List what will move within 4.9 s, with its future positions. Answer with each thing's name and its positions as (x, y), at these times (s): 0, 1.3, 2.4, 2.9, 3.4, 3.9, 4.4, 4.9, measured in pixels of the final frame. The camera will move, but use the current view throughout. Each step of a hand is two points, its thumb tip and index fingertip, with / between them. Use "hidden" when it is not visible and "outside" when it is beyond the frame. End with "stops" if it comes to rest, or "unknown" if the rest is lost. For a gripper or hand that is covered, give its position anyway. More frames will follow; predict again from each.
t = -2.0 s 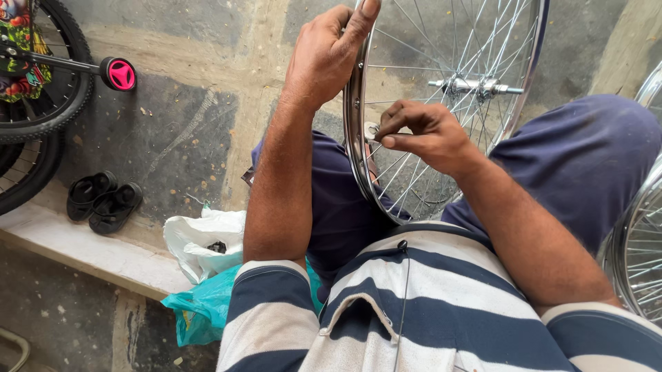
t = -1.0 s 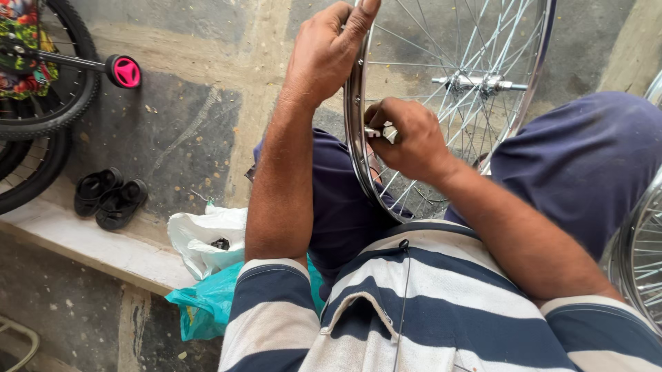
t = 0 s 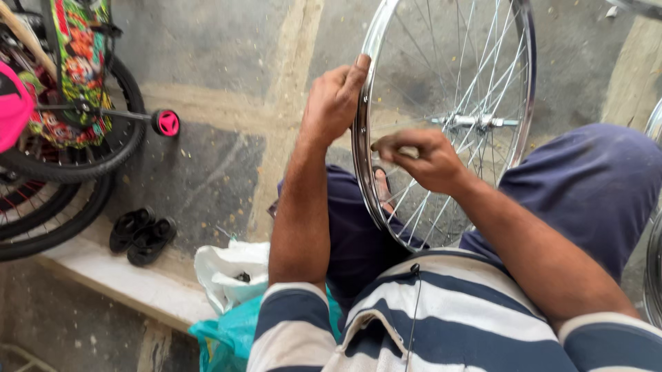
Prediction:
small metal spoke wrench: (381, 151) (377, 151) (374, 161) (379, 154) (376, 153) (375, 157) (377, 154) (398, 153)
left hand: (364, 55)/(355, 93) (356, 53)/(350, 94) (352, 65)/(350, 95) (358, 50)/(352, 87) (359, 55)/(354, 89) (358, 55)/(349, 90) (362, 48)/(347, 83) (373, 73)/(366, 78)
right hand: (378, 161)/(378, 158) (378, 162)/(378, 132) (373, 164)/(378, 144) (373, 177)/(370, 144) (370, 172)/(378, 157) (376, 161)/(381, 139) (371, 167)/(375, 147) (391, 164)/(397, 149)

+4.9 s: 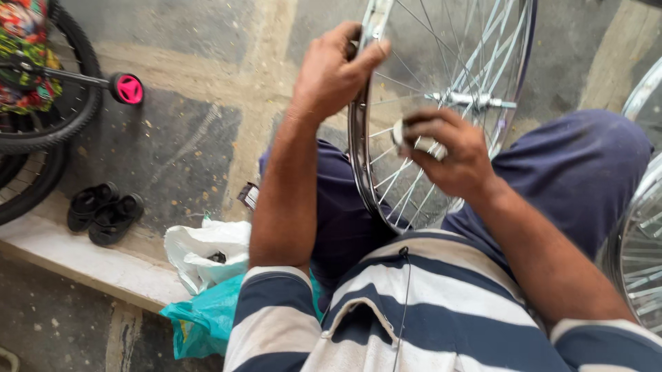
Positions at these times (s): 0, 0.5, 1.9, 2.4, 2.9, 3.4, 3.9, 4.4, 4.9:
small metal spoke wrench: (400, 134) (379, 142) (378, 140) (377, 136) (375, 138) (382, 142) (394, 152) (377, 146) (378, 143)
left hand: (381, 45)/(369, 51) (372, 23)/(354, 67) (371, 21)/(357, 63) (364, 21)/(349, 65) (366, 22)/(347, 65) (370, 24)/(358, 68) (391, 27)/(374, 10) (369, 20)/(353, 66) (366, 14)/(349, 58)
right hand: (393, 146)/(400, 130) (381, 145)/(384, 122) (381, 141)/(382, 120) (374, 164)/(361, 132) (369, 159)/(385, 141) (373, 137)/(375, 123) (389, 162)/(394, 147) (374, 152)/(374, 140) (383, 157)/(383, 126)

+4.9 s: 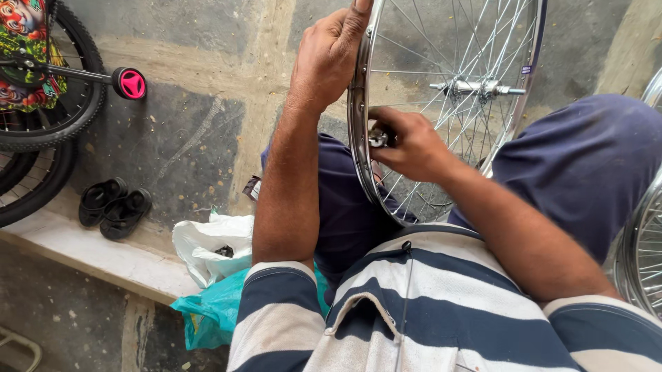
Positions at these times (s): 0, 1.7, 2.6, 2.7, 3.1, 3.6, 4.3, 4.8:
small metal spoke wrench: (378, 137) (376, 130) (381, 120) (381, 119) (380, 115) (379, 118) (375, 117) (380, 112)
right hand: (383, 151)/(383, 120) (377, 130)/(380, 113) (387, 119)/(384, 111) (384, 121)/(387, 102) (373, 133)/(383, 107) (372, 137)/(373, 109) (371, 134)/(370, 102) (370, 119)/(377, 103)

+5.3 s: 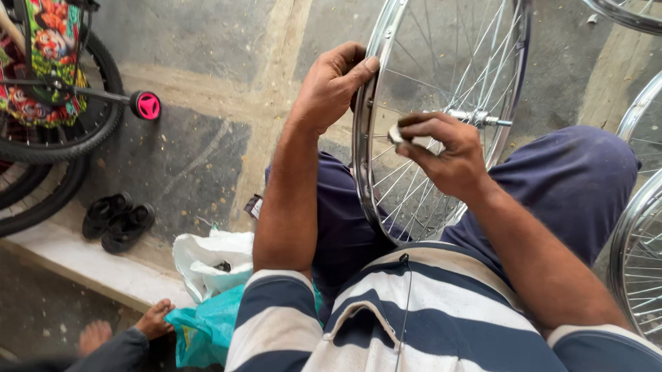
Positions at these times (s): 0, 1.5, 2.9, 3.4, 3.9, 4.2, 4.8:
chrome spoked bicycle wheel: (456, 117) (459, 120) (468, 126) (470, 128) (466, 126) (470, 123) (467, 127)
small metal spoke wrench: (396, 135) (390, 145) (397, 156) (395, 155) (411, 142) (403, 140) (397, 146)
left hand: (374, 60)/(379, 64) (385, 67)/(384, 83) (399, 69)/(401, 70) (391, 59)/(392, 73) (384, 74)/(388, 77) (384, 73)/(384, 77) (394, 63)/(391, 80)
right hand: (388, 153)/(390, 139) (390, 157)/(395, 135) (395, 173)/(392, 158) (385, 165)/(389, 142) (404, 160)/(404, 146) (398, 152)/(395, 145) (392, 166)/(397, 143)

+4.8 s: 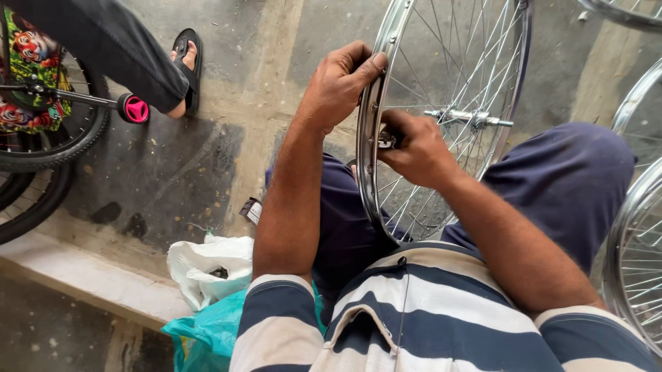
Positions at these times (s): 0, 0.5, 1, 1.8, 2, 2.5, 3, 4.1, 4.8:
chrome spoked bicycle wheel: (455, 118) (459, 115) (455, 113) (458, 117) (455, 119) (458, 105) (463, 116) (438, 104) (432, 97)
small metal spoke wrench: (387, 139) (387, 131) (387, 136) (388, 140) (387, 140) (398, 121) (390, 139) (406, 130) hidden
left hand: (383, 55)/(379, 72) (383, 50)/(387, 60) (385, 52)/(384, 64) (383, 62)/(380, 78) (382, 52)/(382, 67) (383, 48)/(386, 53) (386, 52)/(389, 70) (391, 37)/(400, 54) (407, 28)/(415, 54)
right hand: (382, 160)/(387, 136) (380, 154)/(380, 128) (381, 137)/(391, 119) (378, 164)/(371, 140) (383, 146)/(386, 128) (394, 141)/(397, 123) (388, 147)/(389, 121) (405, 150)/(399, 123) (413, 141)/(408, 116)

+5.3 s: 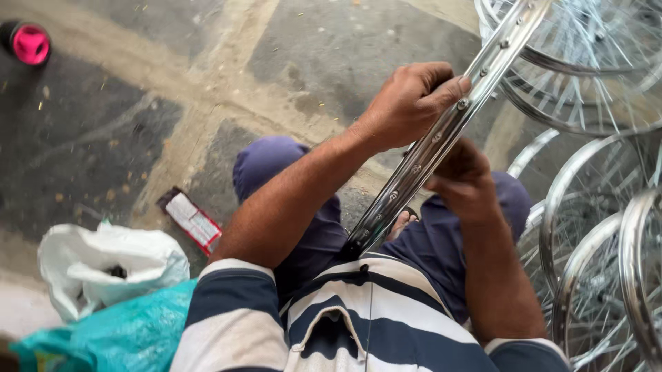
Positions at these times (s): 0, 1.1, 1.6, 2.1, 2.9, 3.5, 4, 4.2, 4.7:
chrome spoked bicycle wheel: (447, 126) (481, 121) (476, 121) (488, 119) (484, 108) (487, 108) (484, 103) (487, 102) (489, 100)
left hand: (462, 84)/(453, 105) (414, 218)/(403, 141) (455, 187)/(456, 89) (424, 188)/(437, 125) (431, 191)/(426, 150) (438, 200)/(408, 150) (437, 203)/(408, 143) (439, 203)/(411, 138) (438, 205)/(409, 135)
right hand: (420, 186)/(420, 159) (424, 180)/(429, 163) (448, 178)/(436, 151) (429, 166)/(430, 151) (421, 170)/(428, 147) (442, 162)/(446, 132) (448, 178)/(454, 143) (435, 170)/(445, 142) (442, 179)/(442, 154)

